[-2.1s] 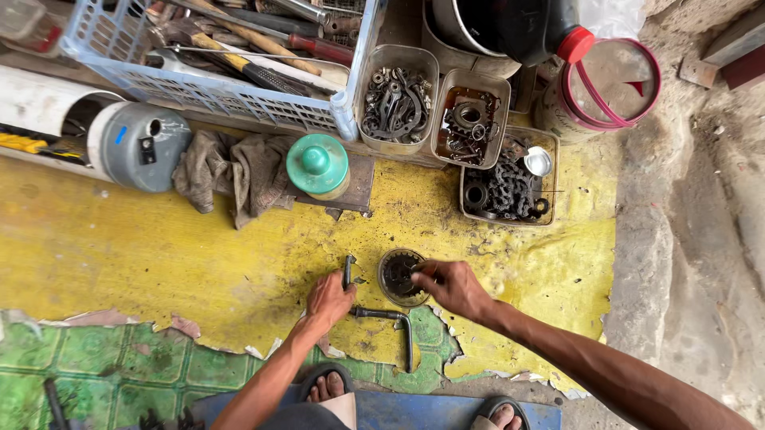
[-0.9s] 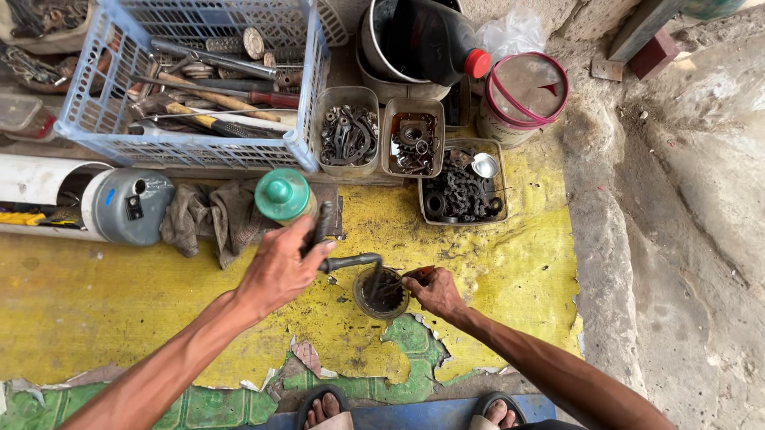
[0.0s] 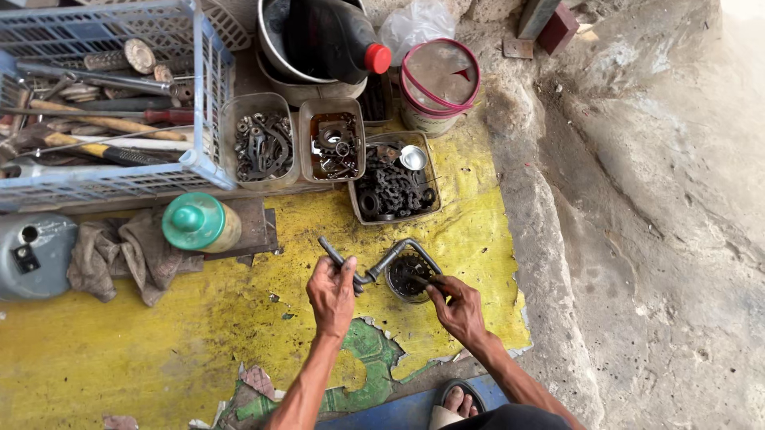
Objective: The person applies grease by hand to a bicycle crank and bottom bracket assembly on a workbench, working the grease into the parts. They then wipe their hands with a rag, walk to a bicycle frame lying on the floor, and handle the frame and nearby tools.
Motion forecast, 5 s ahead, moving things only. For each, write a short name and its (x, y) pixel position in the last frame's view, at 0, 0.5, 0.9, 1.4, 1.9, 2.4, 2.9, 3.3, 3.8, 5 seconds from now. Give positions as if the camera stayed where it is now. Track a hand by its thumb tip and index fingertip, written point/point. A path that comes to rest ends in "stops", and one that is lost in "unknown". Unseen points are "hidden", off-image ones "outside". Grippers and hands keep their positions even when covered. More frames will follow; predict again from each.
black one-piece bicycle crank: (382, 264) (404, 273) stops
left hand: (352, 258)/(349, 271) (376, 271)/(373, 281) (374, 272)/(371, 281) (377, 272)/(373, 282) (381, 276)/(377, 280) (383, 276)/(379, 282) (382, 277)/(384, 281) (385, 278)/(356, 271) (383, 278)/(377, 279) (389, 284)/(379, 286)

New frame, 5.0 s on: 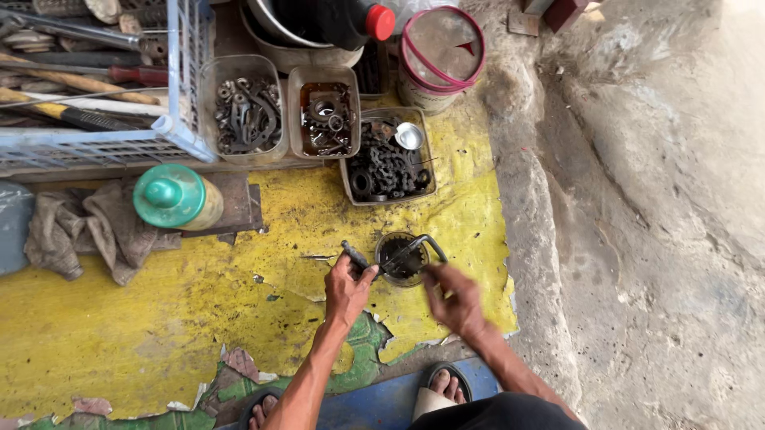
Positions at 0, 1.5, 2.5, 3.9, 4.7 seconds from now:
black one-piece bicycle crank: (396, 257) (392, 255) (385, 243) (392, 261) (392, 260)
left hand: (377, 266)/(366, 267) (366, 286)/(370, 254) (360, 257)/(359, 243) (368, 275)/(368, 266) (367, 269)/(370, 272)
right hand: (427, 273)/(423, 269) (423, 279)/(424, 271) (421, 276)/(421, 270) (414, 288)/(413, 281) (429, 283)/(432, 277)

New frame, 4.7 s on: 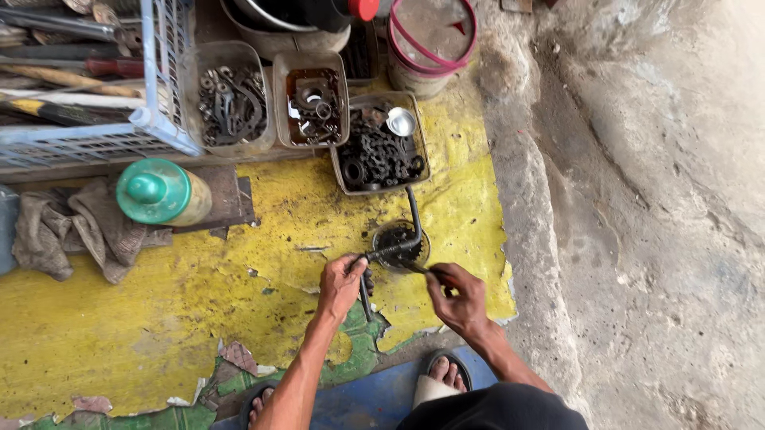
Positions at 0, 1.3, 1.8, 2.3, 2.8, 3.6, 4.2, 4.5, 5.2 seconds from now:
small dark-handled brush: (424, 271) (412, 267) (420, 262) (417, 261) (406, 273) (411, 277) (414, 282) (423, 278) (423, 267)
left hand: (365, 259)/(368, 262) (365, 270)/(362, 262) (365, 270)/(363, 263) (364, 275)/(361, 264) (365, 275)/(363, 263) (367, 269)/(369, 262) (367, 257)/(370, 259) (364, 257)/(369, 261) (361, 268)/(363, 265)
right hand: (427, 271)/(430, 265) (414, 273)/(414, 268) (418, 265)/(420, 260) (419, 263)/(418, 260) (412, 269)/(409, 265) (414, 283)/(414, 276) (412, 288)/(412, 282) (426, 283)/(427, 277) (429, 273)/(431, 267)

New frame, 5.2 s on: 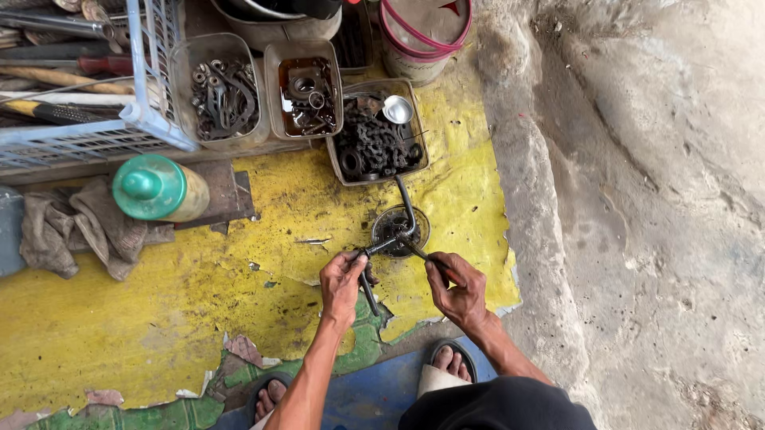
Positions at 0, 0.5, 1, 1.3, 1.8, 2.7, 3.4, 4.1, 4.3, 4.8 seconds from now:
small dark-handled brush: (424, 257) (424, 265) (428, 253) (429, 251) (418, 247) (422, 250) (422, 258) (436, 256) (438, 263) (445, 257)
left hand: (364, 259)/(366, 256) (369, 266)/(369, 265) (372, 267)/(369, 263) (368, 269)/(367, 266) (357, 275)/(367, 266) (361, 265)/(364, 266) (365, 262)/(361, 256) (361, 262)/(359, 259) (361, 260)/(358, 257) (359, 255)/(359, 258)
right hand: (431, 262)/(433, 256) (428, 268)/(431, 263) (435, 260)/(436, 256) (434, 252)/(436, 247) (421, 252)/(422, 244) (425, 254)/(425, 247) (426, 261)/(429, 256) (441, 261)/(443, 257) (445, 266)/(445, 261) (455, 267)/(452, 267)

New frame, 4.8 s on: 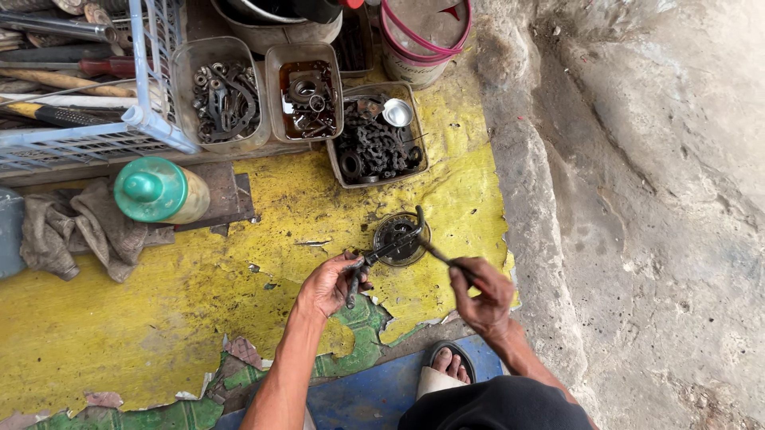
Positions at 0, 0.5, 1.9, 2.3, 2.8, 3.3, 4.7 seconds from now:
small dark-handled brush: (445, 259) (426, 269) (410, 270) (407, 269) (428, 261) (414, 263) (421, 251)
left hand: (359, 257)/(358, 260) (364, 258)/(363, 259) (375, 253)/(372, 254) (369, 256)/(365, 257) (369, 263)/(365, 262) (367, 269)/(364, 268) (354, 256)/(359, 261)
right hand: (454, 269)/(452, 269) (431, 277)/(430, 277) (417, 277)/(417, 272) (415, 272)/(416, 266) (432, 264)/(432, 260) (422, 265)/(420, 262) (421, 253)/(419, 248)

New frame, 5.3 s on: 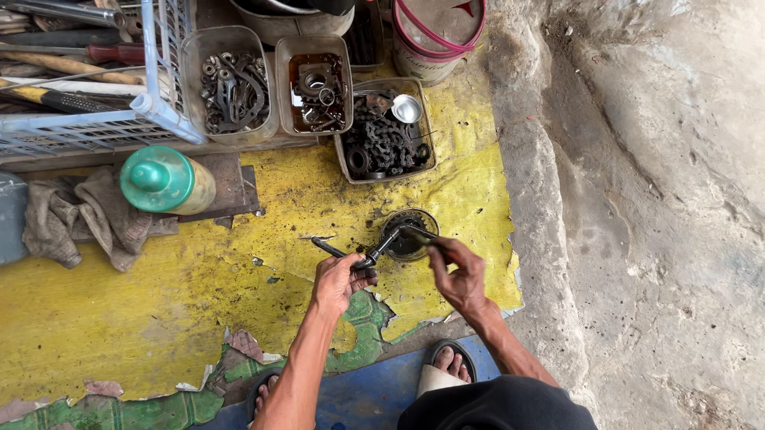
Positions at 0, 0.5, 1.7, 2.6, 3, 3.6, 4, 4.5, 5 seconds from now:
black one-piece bicycle crank: (382, 246) (383, 244) (384, 237) (386, 237) (388, 237) (392, 240) (364, 237) (374, 240) (378, 241)
small dark-handled brush: (426, 240) (427, 237) (410, 267) (441, 234) (442, 238) (436, 242) (443, 248) (427, 246) (426, 245)
left hand: (361, 256)/(357, 259) (359, 253)/(356, 257) (352, 249)/(352, 252) (361, 247)/(358, 251) (364, 244)/(358, 247) (370, 251)/(367, 256) (339, 251)/(337, 255) (356, 255)/(352, 259) (361, 251)/(359, 253)
right hand: (430, 251)/(426, 245) (428, 245)/(427, 241) (415, 265)/(412, 259) (442, 245)/(445, 238) (447, 246)/(448, 240) (434, 252)/(432, 246) (452, 252)/(451, 247) (434, 250)/(432, 243) (426, 254)/(422, 249)

